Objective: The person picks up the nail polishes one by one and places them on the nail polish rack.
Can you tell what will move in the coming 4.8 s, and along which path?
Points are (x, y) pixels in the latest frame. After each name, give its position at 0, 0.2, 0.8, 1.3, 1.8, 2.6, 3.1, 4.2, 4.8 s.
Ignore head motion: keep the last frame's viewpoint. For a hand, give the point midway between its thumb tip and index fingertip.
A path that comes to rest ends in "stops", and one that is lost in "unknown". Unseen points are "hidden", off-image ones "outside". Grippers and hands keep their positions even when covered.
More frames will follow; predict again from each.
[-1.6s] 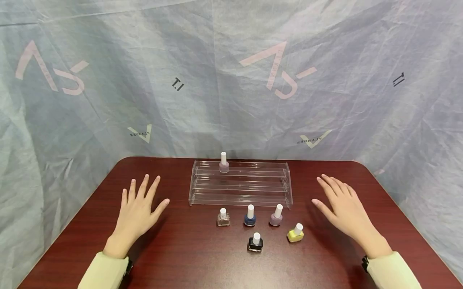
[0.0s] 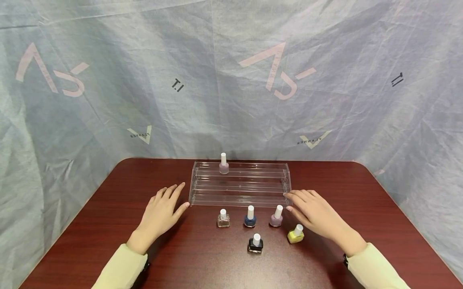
lilac nail polish bottle: (276, 218) (276, 218) (276, 218) (276, 218) (276, 218) (276, 218) (277, 214) (275, 192) (272, 183)
left hand: (186, 194) (188, 193) (192, 190) (195, 188) stops
right hand: (287, 202) (285, 203) (275, 206) (275, 210) (277, 212) (279, 213) (283, 208) (280, 186) (277, 176)

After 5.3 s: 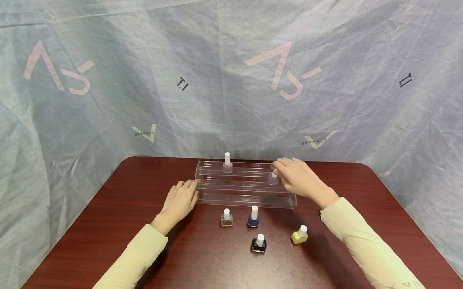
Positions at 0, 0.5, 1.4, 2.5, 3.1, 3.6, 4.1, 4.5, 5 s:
lilac nail polish bottle: (273, 177) (268, 170) (264, 162) stops
right hand: (277, 172) (274, 166) (268, 156) (264, 160) (263, 159) (263, 159) (261, 157) (262, 154) (266, 157)

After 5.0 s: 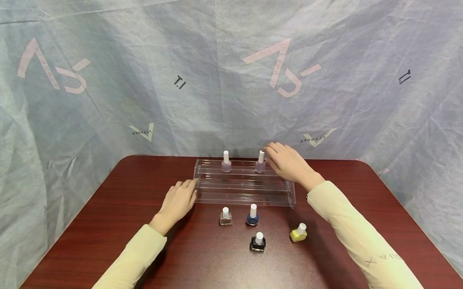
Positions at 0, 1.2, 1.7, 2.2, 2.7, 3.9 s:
right hand: (265, 156) (259, 185) (256, 196) (253, 203) (253, 210) (256, 210)

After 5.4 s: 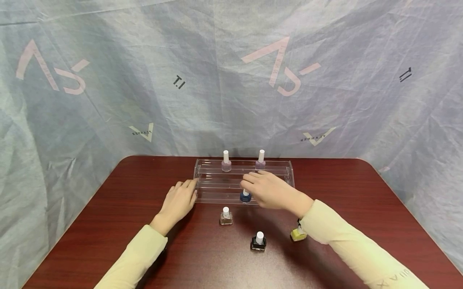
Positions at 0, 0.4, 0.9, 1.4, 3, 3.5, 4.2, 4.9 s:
dark blue nail polish bottle: (246, 195) (242, 189) (238, 181) (233, 176) (226, 177) stops
right hand: (249, 190) (245, 182) (242, 175) (235, 169) (227, 171) (224, 171) stops

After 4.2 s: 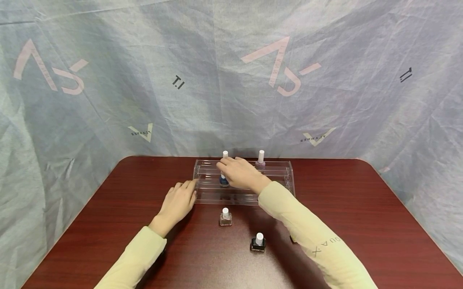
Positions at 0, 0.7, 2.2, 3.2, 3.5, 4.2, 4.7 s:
right hand: (223, 172) (222, 171) (227, 173) (246, 194) (253, 199) (267, 208) (275, 215)

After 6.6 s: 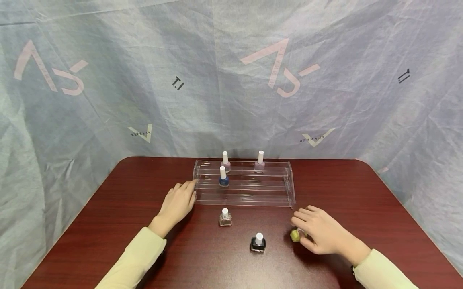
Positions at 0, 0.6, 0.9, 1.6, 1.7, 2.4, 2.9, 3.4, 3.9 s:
yellow nail polish bottle: (297, 234) (296, 235) (297, 234) (294, 230) (293, 229) (285, 215) (279, 206) (275, 197) (271, 188)
right hand: (301, 232) (302, 235) (302, 234) (300, 229) (299, 228) (291, 213) (285, 203) (281, 193) (275, 184)

